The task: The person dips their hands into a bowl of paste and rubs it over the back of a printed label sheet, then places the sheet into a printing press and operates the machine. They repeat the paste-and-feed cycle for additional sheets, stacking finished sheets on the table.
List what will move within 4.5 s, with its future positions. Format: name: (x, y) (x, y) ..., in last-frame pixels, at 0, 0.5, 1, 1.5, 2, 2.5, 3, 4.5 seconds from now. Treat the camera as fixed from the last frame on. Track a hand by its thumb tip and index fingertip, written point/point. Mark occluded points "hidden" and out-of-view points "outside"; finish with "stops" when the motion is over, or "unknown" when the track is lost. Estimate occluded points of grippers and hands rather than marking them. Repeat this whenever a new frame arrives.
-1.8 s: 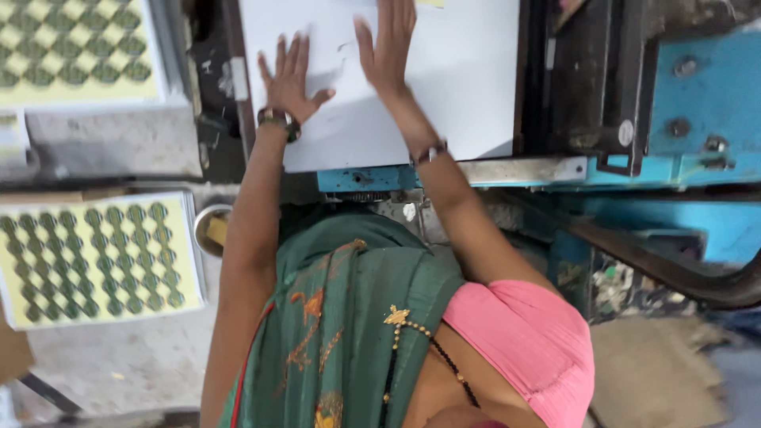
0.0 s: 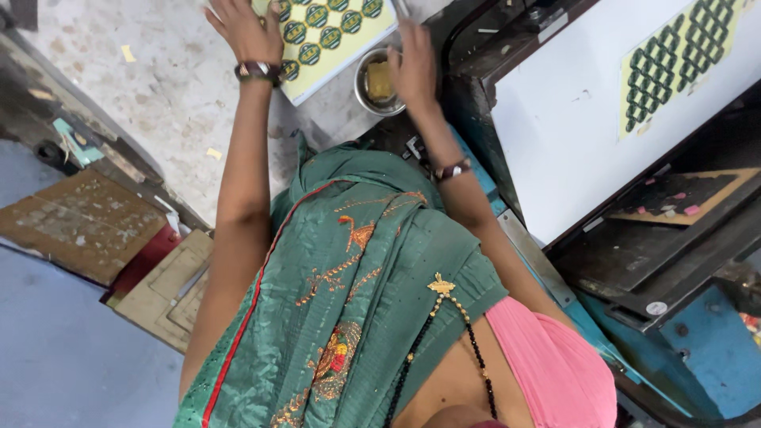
right hand: (391, 50)/(396, 23) (330, 114)/(351, 73) (319, 98)/(341, 59) (325, 97)/(346, 56) (251, 126)/(264, 64) (369, 23)/outside (347, 42)/outside (319, 112)/(305, 109)

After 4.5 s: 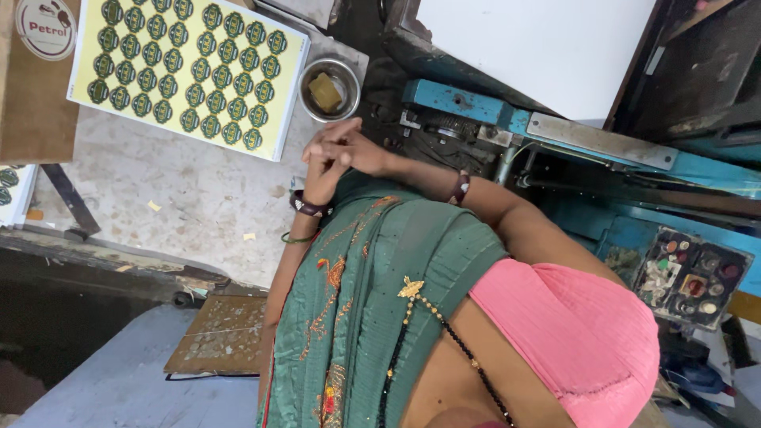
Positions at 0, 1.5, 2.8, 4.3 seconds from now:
left hand: (351, 156)/(353, 120) (344, 138)/(338, 110) (328, 137)/(317, 139) (297, 143)/(296, 136)
right hand: (316, 152)/(307, 157) (313, 133)/(295, 133) (326, 143)/(328, 133) (316, 146)/(309, 141)

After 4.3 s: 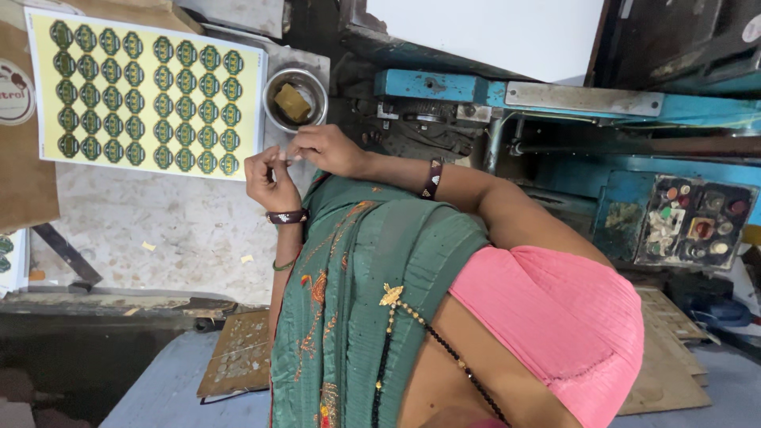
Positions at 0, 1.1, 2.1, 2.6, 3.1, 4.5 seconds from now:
yellow printed label sheet: hidden hidden hidden outside (262, 76) (163, 131)
left hand: (279, 154)/(276, 147) (303, 66)/(274, 37) (123, 71)/(70, 57) (330, 58)/(323, 45) (201, 107)/(167, 112) (279, 84)/(266, 71)
right hand: (298, 154)/(290, 150) (321, 85)/(293, 59) unknown

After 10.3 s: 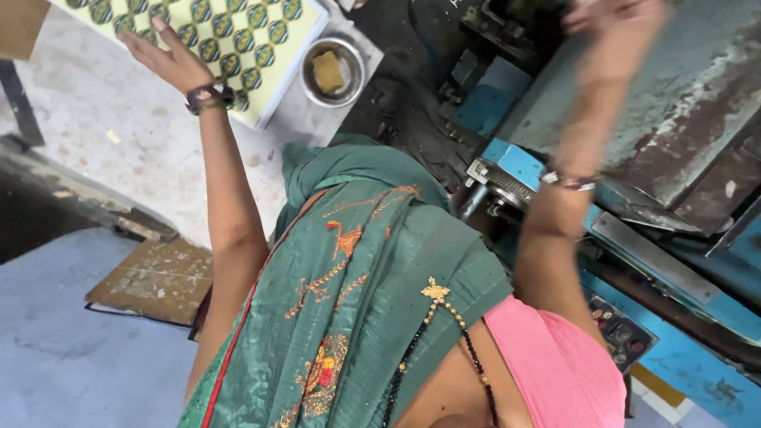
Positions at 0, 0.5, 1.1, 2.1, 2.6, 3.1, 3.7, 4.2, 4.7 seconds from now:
yellow printed label sheet: hidden hidden (381, 23) (220, 34) (231, 48) (231, 48) hidden hidden hidden
yellow printed label sheet: hidden hidden hidden hidden (750, 42) outside (245, 44) (218, 49) (218, 49)
left hand: (153, 9)/(111, 9) (367, 63)/(365, 44) (318, 11)/outside (171, 41)/(112, 47) (344, 38)/(340, 13) outside (206, 48)/(158, 45) (174, 43)/(114, 49) (297, 35)/(281, 7)

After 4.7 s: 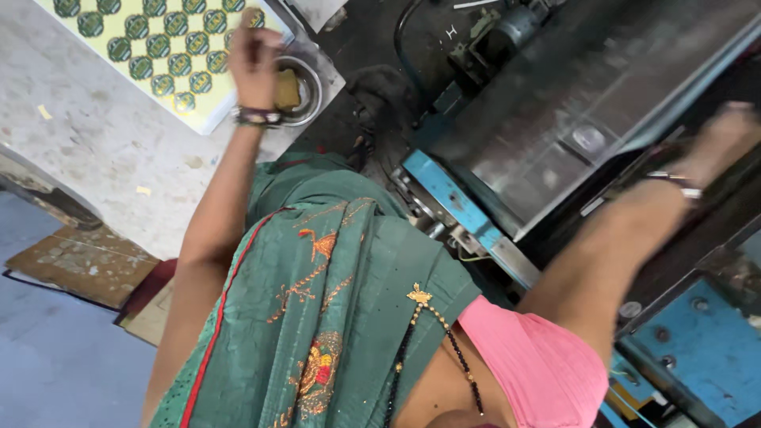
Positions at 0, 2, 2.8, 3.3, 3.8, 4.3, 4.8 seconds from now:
yellow printed label sheet: (672, 107) (168, 45) (168, 45) hidden hidden hidden hidden
yellow printed label sheet: hidden hidden hidden (207, 53) (170, 43) stops
yellow printed label sheet: hidden hidden hidden hidden hidden (642, 112) (367, 60)
left hand: (270, 42)/(256, 13) (181, 5)/outside unknown

